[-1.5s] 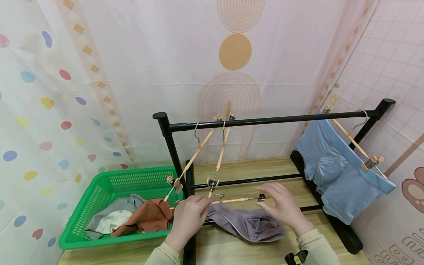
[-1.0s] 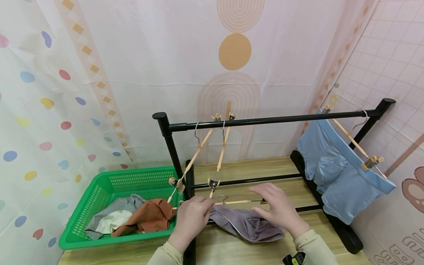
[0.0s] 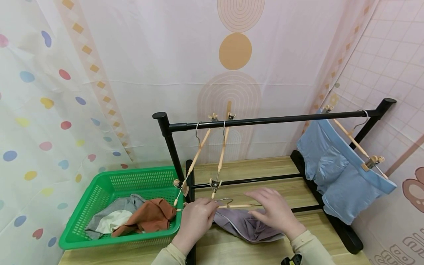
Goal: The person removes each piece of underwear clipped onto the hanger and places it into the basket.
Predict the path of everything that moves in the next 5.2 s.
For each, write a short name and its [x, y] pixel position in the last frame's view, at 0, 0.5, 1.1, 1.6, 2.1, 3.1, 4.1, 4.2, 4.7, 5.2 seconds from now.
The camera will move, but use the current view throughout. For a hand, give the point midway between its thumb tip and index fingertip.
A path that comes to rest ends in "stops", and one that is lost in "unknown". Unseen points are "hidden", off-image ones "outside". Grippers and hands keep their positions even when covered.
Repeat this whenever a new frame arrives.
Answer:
wooden clip hanger: [228, 206] [229, 206] [231, 208] [232, 208] [235, 207] [251, 202] [258, 201] stops
left hand: [209, 205] [210, 205] [212, 206] [213, 206] [213, 205] [220, 210] [225, 213] [225, 214] [227, 217] [228, 221]
right hand: [237, 202] [237, 202] [240, 207] [242, 207] [244, 207] [260, 205] [266, 207] stops

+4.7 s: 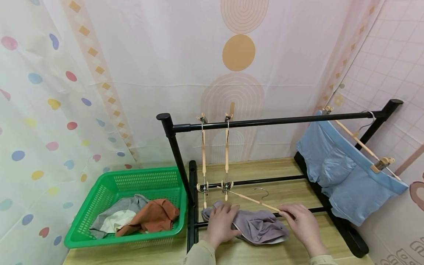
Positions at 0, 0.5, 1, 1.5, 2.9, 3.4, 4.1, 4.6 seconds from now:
purple underwear: [254, 226] [254, 226] [253, 226] [253, 227] [243, 230] [229, 229] [201, 221] [180, 214]
left hand: [230, 218] [231, 222] [227, 218] [224, 217] [215, 206] [204, 202] [179, 196] [157, 189]
right hand: [268, 210] [268, 211] [269, 211] [270, 212] [272, 212] [273, 212] [275, 212] [277, 213]

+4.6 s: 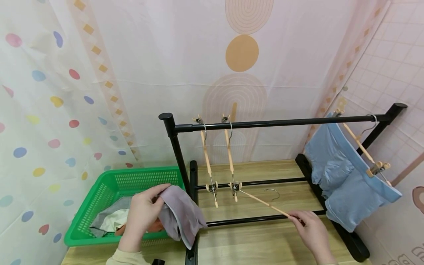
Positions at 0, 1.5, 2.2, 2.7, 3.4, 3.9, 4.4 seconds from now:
wooden clip hanger: [270, 205] [275, 204] [275, 204] [276, 204] [277, 199] [278, 191] [280, 179]
purple underwear: [180, 214] [144, 197] [154, 203] [156, 204] [163, 201] [153, 194] [153, 194]
left hand: [158, 189] [118, 181] [131, 188] [135, 192] [142, 195] [152, 196] [163, 197]
right hand: [277, 214] [283, 214] [283, 214] [283, 212] [285, 208] [287, 200] [290, 190]

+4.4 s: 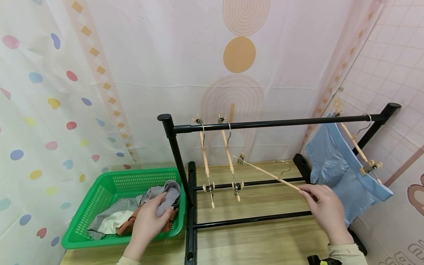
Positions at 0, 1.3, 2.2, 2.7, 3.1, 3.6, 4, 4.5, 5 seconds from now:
wooden clip hanger: [278, 179] [282, 158] [278, 147] [269, 141] [262, 140] [258, 141] [256, 145] stops
left hand: [162, 198] [170, 170] [175, 169] stops
right hand: [288, 189] [293, 170] [289, 158] [279, 152] [272, 151] [267, 154] [264, 158] [263, 157] [271, 155]

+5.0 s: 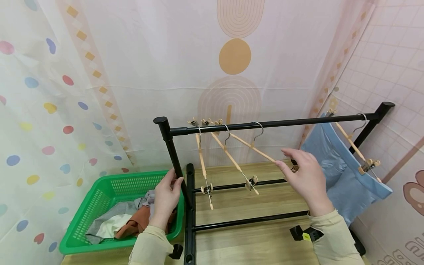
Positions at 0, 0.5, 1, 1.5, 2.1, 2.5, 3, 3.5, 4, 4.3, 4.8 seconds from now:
right hand: [268, 156] [284, 157] [300, 158] [310, 153] [322, 146] [331, 144] [340, 147] [343, 151] [348, 155] stops

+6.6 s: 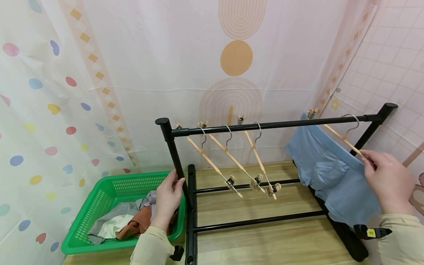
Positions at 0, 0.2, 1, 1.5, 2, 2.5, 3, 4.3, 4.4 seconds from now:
light blue boxer briefs: [334, 175] [331, 175] [315, 186] [303, 192] [294, 198] [286, 201] [273, 204] [244, 215] [244, 215]
wooden clip hanger: [344, 139] [341, 141] [321, 156] [305, 164] [291, 170] [278, 174] [262, 180] [240, 202] [240, 203]
right hand: [352, 157] [351, 158] [331, 169] [314, 176] [300, 180] [288, 183] [277, 188] [252, 202] [251, 203]

